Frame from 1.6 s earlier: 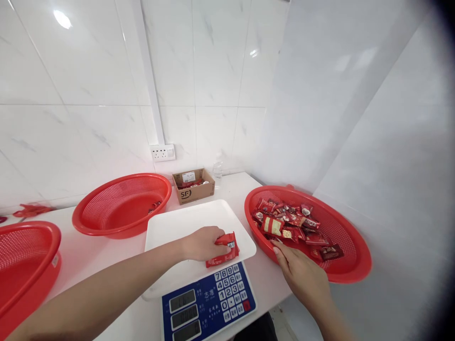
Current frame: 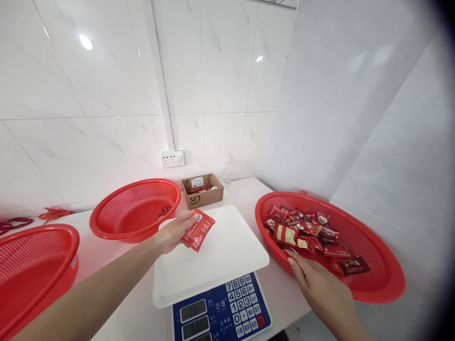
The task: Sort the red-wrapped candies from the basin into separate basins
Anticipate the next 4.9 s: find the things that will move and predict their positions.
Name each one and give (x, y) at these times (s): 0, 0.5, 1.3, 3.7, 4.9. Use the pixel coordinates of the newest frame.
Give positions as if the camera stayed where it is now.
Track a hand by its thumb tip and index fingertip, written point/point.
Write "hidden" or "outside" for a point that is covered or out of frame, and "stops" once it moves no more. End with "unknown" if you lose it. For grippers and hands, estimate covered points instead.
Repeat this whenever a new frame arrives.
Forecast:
square red packet with gold print: (199, 230) (204, 239) hidden (156, 216) (156, 216)
red packet with large black character: hidden hidden hidden (268, 224) (217, 268)
left hand: (201, 214)/(204, 220) (208, 223)/(209, 232) (162, 196)/(161, 193) unknown
right hand: (293, 260)/(286, 253) (293, 260)/(287, 252) (292, 261)/(286, 252) (267, 222)/(268, 221) (210, 272)/(205, 239)

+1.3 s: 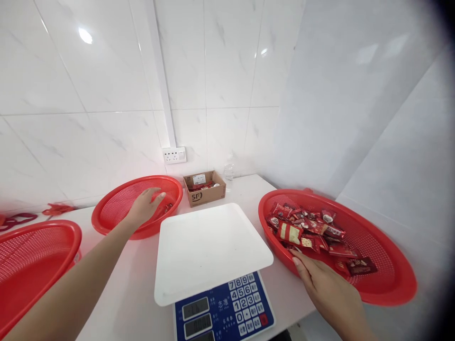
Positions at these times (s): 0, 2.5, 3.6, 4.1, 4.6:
dark red candy with white label: hidden hidden (190, 235) (187, 237) (197, 248)
red packet with large black character: hidden (271, 223) (219, 266) (199, 248) (215, 259)
right hand: (297, 260)/(290, 251) (272, 220)/(273, 220) (212, 271)/(208, 237) (186, 257)/(186, 237) (233, 236)/(231, 229)

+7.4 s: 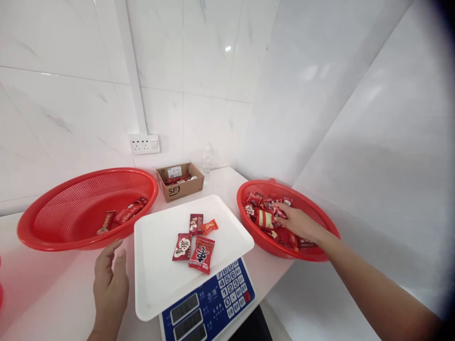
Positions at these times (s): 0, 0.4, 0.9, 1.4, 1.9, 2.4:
red and black candy packet: (280, 213) (229, 231) (216, 236) (219, 233) hidden hidden
right hand: (277, 217)/(270, 207) (226, 234)/(219, 220) (218, 242)/(210, 228) (203, 267)/(195, 244) (203, 252)/(191, 242) (181, 272)/(176, 247)

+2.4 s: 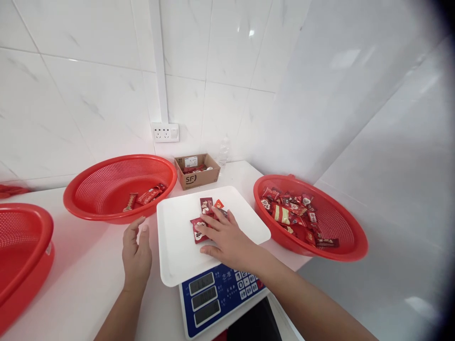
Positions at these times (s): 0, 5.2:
left hand: (145, 225)/(144, 218) (113, 230)/(120, 216)
right hand: (201, 250)/(195, 228) (292, 238)/(286, 230)

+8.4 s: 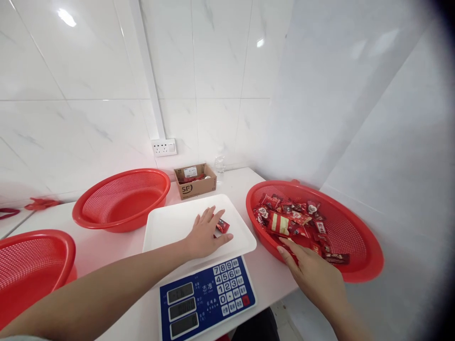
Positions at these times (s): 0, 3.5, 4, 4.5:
red and black candy packet: (223, 226) hidden hidden (117, 190)
right hand: (283, 246)/(281, 240) (257, 228)/(250, 212) (289, 239)/(292, 238) (269, 237)/(267, 231)

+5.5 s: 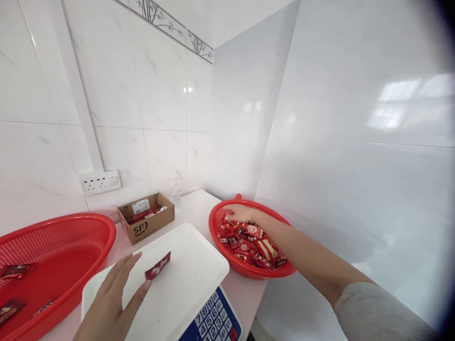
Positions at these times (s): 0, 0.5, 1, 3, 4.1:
dark red candy with white label: (158, 266) (144, 297) (144, 297) (147, 292) hidden
small bright red candy packet: (228, 216) (227, 213) (225, 210) (182, 249) (182, 249)
left hand: (144, 278)/(138, 255) (145, 284)/(145, 259) (142, 294)/(148, 274) (145, 293)/(151, 271) (155, 334)/(157, 276)

